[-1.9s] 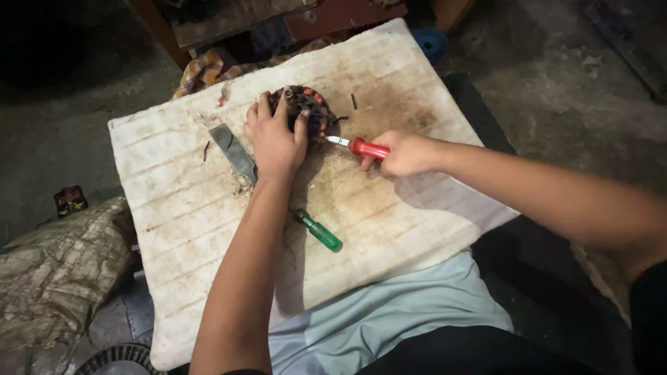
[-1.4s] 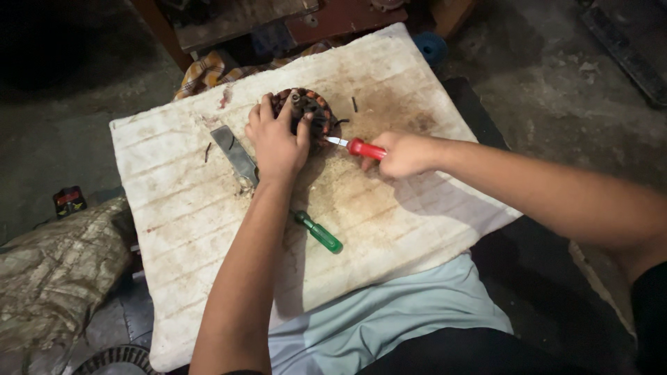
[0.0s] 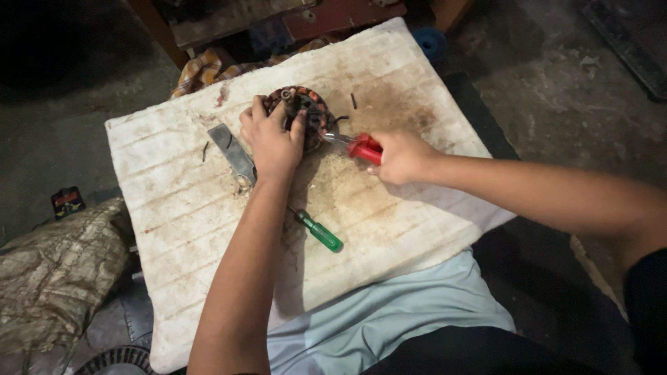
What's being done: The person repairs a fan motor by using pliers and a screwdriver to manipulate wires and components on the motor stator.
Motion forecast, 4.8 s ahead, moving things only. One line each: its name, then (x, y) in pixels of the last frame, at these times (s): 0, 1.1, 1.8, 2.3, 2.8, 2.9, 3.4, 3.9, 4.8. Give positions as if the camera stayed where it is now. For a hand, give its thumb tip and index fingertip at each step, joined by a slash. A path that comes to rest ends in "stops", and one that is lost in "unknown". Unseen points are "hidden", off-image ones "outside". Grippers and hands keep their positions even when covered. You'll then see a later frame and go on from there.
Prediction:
right hand: (368, 174)/(373, 154) (360, 166)/(374, 165) (373, 168)/(373, 146) (374, 162)/(370, 142) (374, 160)/(367, 167) (372, 160)/(363, 167) (357, 167)/(367, 170) (356, 160)/(361, 155) (371, 149)/(370, 130)

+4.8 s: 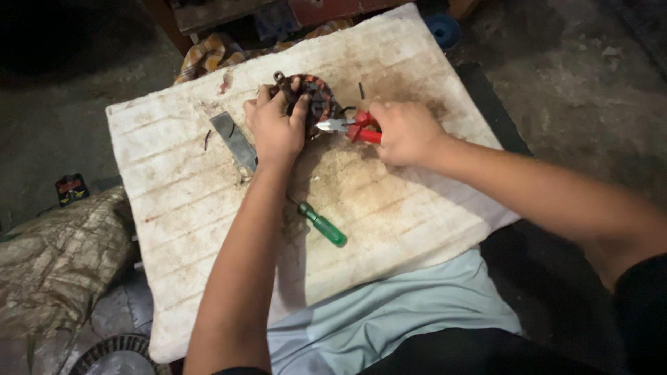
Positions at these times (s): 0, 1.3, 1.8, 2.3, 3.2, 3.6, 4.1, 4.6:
red-handled pliers: (367, 128) (383, 132) (383, 135) (378, 128) stops
green-handled screwdriver: (314, 217) (314, 217) (314, 217) (337, 196) (370, 126) (370, 121) (371, 120) (365, 131)
right hand: (376, 142)/(375, 122) (400, 164)/(387, 155) (411, 162)/(379, 149) (337, 207)/(337, 190) (383, 140)/(375, 117) (393, 143)/(388, 117) (377, 128)/(380, 127) (363, 139)/(360, 159)

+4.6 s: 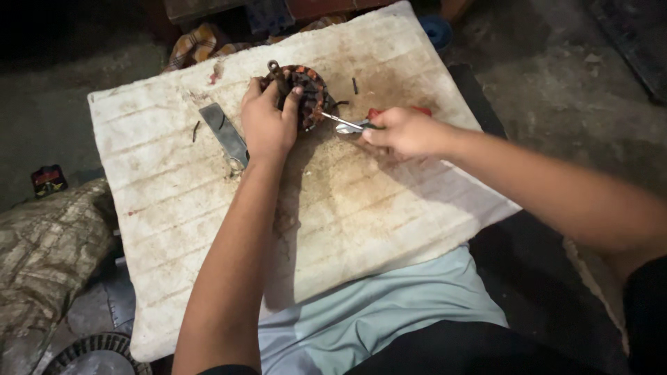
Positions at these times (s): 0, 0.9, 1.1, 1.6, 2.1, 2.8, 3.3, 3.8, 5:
green-handled screwdriver: (365, 127) (347, 131) (334, 135) (340, 128) (375, 134) (376, 135) (350, 128) (346, 138) (399, 104)
left hand: (297, 88)/(287, 72) (295, 86)/(288, 74) (285, 81)/(281, 69) (281, 76)/(281, 64) (306, 94)/(299, 77) (312, 100)/(304, 88) (306, 93)/(302, 79) (304, 92)/(300, 77) (306, 91)/(295, 85)
right hand: (364, 135)/(360, 156) (347, 142)/(355, 142) (329, 145)/(333, 157) (337, 137)/(344, 135) (383, 151)/(374, 119) (390, 151)/(380, 132) (355, 145)/(351, 128) (352, 151)/(345, 142) (395, 119)/(397, 99)

